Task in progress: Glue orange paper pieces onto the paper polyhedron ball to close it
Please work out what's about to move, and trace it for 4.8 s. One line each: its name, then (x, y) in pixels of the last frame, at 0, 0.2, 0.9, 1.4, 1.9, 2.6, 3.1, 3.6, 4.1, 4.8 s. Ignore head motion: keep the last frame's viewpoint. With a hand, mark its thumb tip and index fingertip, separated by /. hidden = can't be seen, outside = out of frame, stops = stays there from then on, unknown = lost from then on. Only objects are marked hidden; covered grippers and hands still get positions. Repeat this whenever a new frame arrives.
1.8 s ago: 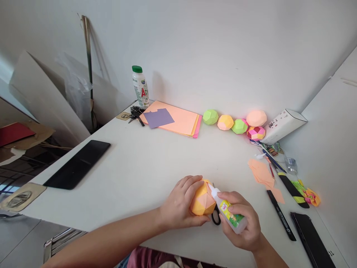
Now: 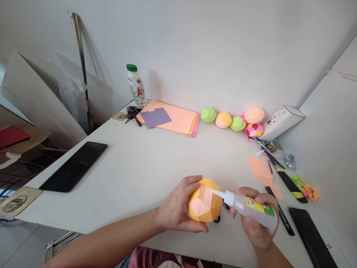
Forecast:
orange and yellow paper polyhedron ball: (205, 200) (205, 202) (205, 194) (203, 190) (204, 193) (205, 196) (204, 197) (203, 198) (203, 199) (205, 202)
small glue bottle with white nozzle: (251, 208) (251, 208) (240, 168) (235, 171) (239, 172) stops
left hand: (207, 235)/(203, 184) (207, 237)/(203, 184) (204, 213)/(206, 185) (202, 206)/(206, 181) (206, 219)/(206, 181) (206, 220)/(208, 183) (205, 214)/(210, 183) (203, 214)/(209, 184) (204, 212)/(210, 185) (204, 213)/(208, 181)
right hand: (250, 215)/(257, 204) (250, 215)/(257, 205) (239, 172)/(242, 164) (229, 173)/(236, 166) (219, 196)/(217, 184) (208, 205)/(205, 195) (208, 209)/(205, 198) (207, 212)/(205, 199) (203, 212)/(207, 191) (208, 205)/(206, 185)

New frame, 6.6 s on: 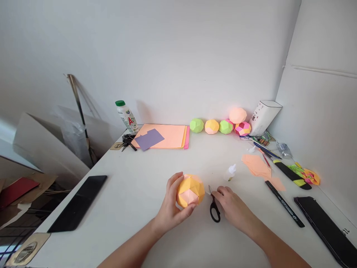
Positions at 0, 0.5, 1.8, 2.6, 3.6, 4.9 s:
orange and yellow paper polyhedron ball: (190, 191) (190, 193) (196, 202) (197, 204) (195, 206) (199, 208)
black-handled scissors: (214, 203) (228, 188) (217, 193) (215, 194) (217, 197) (218, 187)
left hand: (192, 201)/(186, 177) (193, 202)/(189, 178) (199, 215)/(197, 186) (201, 220)/(199, 189) (193, 206)/(196, 185) (194, 213)/(198, 185)
right hand: (227, 205)/(213, 199) (223, 187)/(222, 191) (212, 196)/(217, 207) (211, 197)/(217, 213) (221, 194)/(208, 185) (206, 215)/(198, 199)

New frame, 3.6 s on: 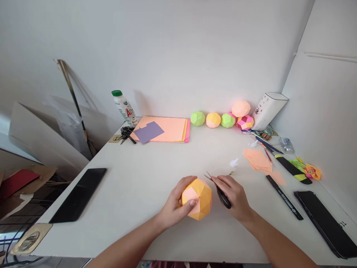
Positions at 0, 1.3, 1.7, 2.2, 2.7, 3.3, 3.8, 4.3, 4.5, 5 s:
orange and yellow paper polyhedron ball: (197, 199) (200, 201) (204, 210) (208, 210) (209, 201) (200, 196) (198, 197) (201, 202) stops
black-handled scissors: (220, 192) (224, 184) stops
left hand: (195, 199)/(197, 179) (196, 207)/(199, 179) (193, 189)/(202, 182) (192, 192)/(213, 199) (197, 186)/(215, 202) (199, 223)/(196, 179) (185, 178)/(208, 190) (191, 181)/(213, 196) (192, 181)/(214, 196) (196, 187)/(214, 194)
right hand: (222, 188)/(210, 179) (208, 209)/(200, 193) (214, 197)/(201, 187) (225, 190)/(206, 184) (226, 191)/(208, 178) (218, 183)/(197, 185) (212, 212)/(210, 177) (215, 207)/(209, 204) (216, 206)/(210, 204) (217, 206)/(209, 207)

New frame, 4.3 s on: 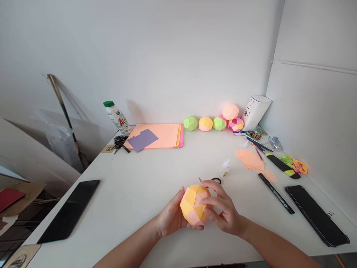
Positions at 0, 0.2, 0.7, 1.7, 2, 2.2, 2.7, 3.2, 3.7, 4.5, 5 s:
orange and yellow paper polyhedron ball: (196, 205) (196, 205) (197, 205) (195, 210) (194, 210) (195, 211) (194, 212) (194, 212) (193, 213) (195, 199) (191, 190)
left hand: (185, 185)/(207, 198) (186, 185)/(208, 197) (190, 189)/(209, 196) (181, 186)/(208, 207) (181, 187)/(201, 189) (182, 191)/(201, 190) (185, 191)/(201, 192) (186, 192)/(201, 193) (186, 191)/(200, 192) (180, 188)/(185, 186) (198, 220)/(197, 212)
right hand: (209, 208)/(202, 205) (210, 207)/(203, 205) (210, 206)/(202, 208) (202, 241)/(202, 190) (203, 241)/(200, 192) (202, 241)/(198, 196) (200, 243)/(196, 200) (201, 243)/(196, 200) (201, 244)/(194, 203) (199, 217)/(198, 190) (203, 216)/(204, 215)

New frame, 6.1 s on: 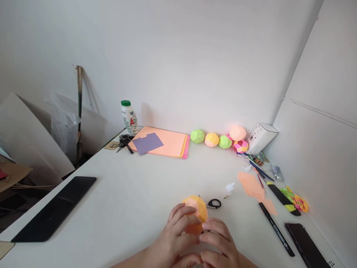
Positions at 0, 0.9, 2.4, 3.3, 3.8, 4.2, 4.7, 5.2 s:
left hand: (200, 262)/(202, 243) (199, 255)/(200, 240) (194, 246)/(193, 232) (191, 243)/(199, 247) (189, 244)/(192, 252) (188, 242)/(191, 249) (188, 245)/(194, 248) (188, 241)/(196, 246)
right hand: (205, 259)/(204, 260) (204, 249)/(206, 261) (205, 242)/(200, 248) (201, 242)/(201, 241) (197, 245)/(200, 244) stops

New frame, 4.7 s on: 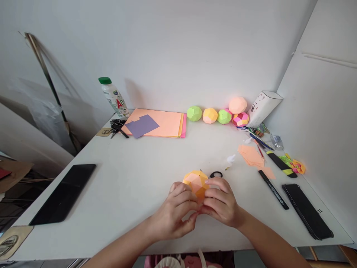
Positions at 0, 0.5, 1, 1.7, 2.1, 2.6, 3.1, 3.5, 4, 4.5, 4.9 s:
left hand: (194, 209)/(199, 212) (194, 206)/(201, 209) (193, 203)/(197, 209) (195, 209)/(201, 213) (193, 207)/(197, 214) (196, 206)/(199, 211) (193, 206)/(197, 213) (176, 177)/(176, 184) (177, 192)/(188, 171) (197, 205)/(195, 173) (198, 206)/(188, 171)
right hand: (201, 207)/(205, 207) (200, 207)/(204, 206) (201, 214)/(206, 207) (203, 211)/(204, 203) (204, 211)/(206, 202) (204, 199)/(204, 206) (203, 201)/(205, 209) (207, 196)/(204, 191) (200, 199)/(203, 173) (203, 202)/(204, 175) (207, 207)/(210, 176)

